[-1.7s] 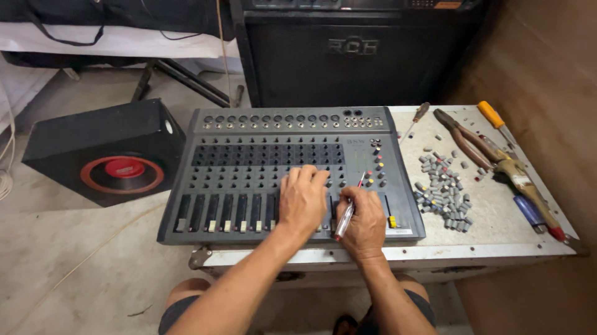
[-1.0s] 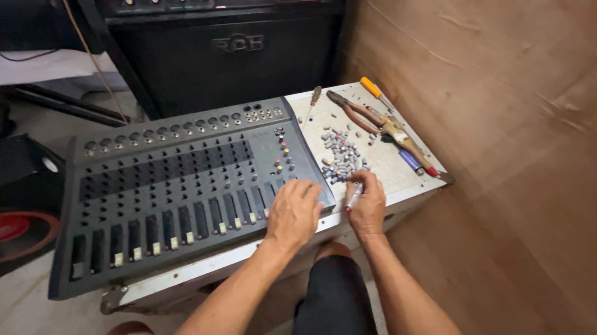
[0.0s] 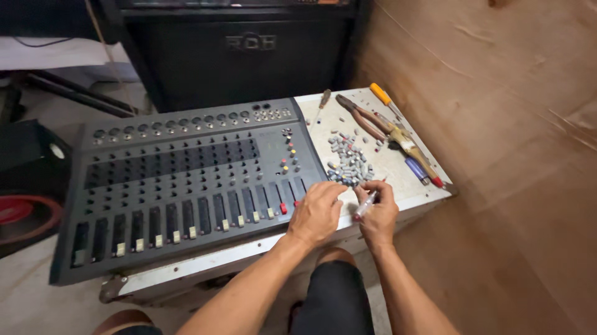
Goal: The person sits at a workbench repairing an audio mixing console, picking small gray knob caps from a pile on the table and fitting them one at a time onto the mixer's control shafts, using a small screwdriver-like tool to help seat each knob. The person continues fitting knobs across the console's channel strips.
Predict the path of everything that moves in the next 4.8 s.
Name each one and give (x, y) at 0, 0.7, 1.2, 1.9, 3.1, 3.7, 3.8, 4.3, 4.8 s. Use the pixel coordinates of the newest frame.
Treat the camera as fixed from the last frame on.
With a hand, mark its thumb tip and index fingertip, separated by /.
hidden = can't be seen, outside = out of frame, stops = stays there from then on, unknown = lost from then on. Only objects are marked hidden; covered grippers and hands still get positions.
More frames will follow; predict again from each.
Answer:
clear-handled tester screwdriver with red cap: (368, 202) (266, 203) (262, 203) (263, 206) (260, 206) (257, 208) (256, 207) stops
left hand: (342, 203)/(345, 190) (248, 191)/(248, 185) (232, 181)/(239, 178) (245, 196)/(249, 190) (247, 201)/(247, 193) (244, 198)/(243, 193) stops
right hand: (356, 189)/(364, 188) (257, 191)/(258, 184) (252, 190)/(256, 185) (253, 193)/(257, 187) (251, 193)/(256, 189) (250, 197)/(253, 191) (247, 198)/(252, 190) (247, 197)/(248, 187) (250, 195)/(245, 187)

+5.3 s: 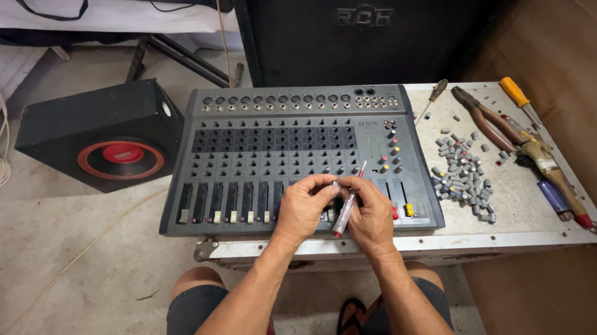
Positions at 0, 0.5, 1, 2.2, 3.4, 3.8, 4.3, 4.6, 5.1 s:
clear-handled tester screwdriver with red cap: (348, 205) (349, 207) (344, 208) (369, 212) (377, 212) stops
small gray knob cap: (335, 184) (336, 184) (334, 184) (324, 174) (334, 185) stops
left hand: (334, 188)/(337, 179) (333, 187)/(334, 179) (334, 189)/(334, 185) (324, 180)/(324, 169) (335, 191)/(337, 179) (333, 188)/(336, 181) (330, 187)/(333, 181) stops
right hand: (342, 190)/(344, 181) (338, 190)/(344, 183) (336, 192)/(340, 185) (347, 193)/(349, 183) stops

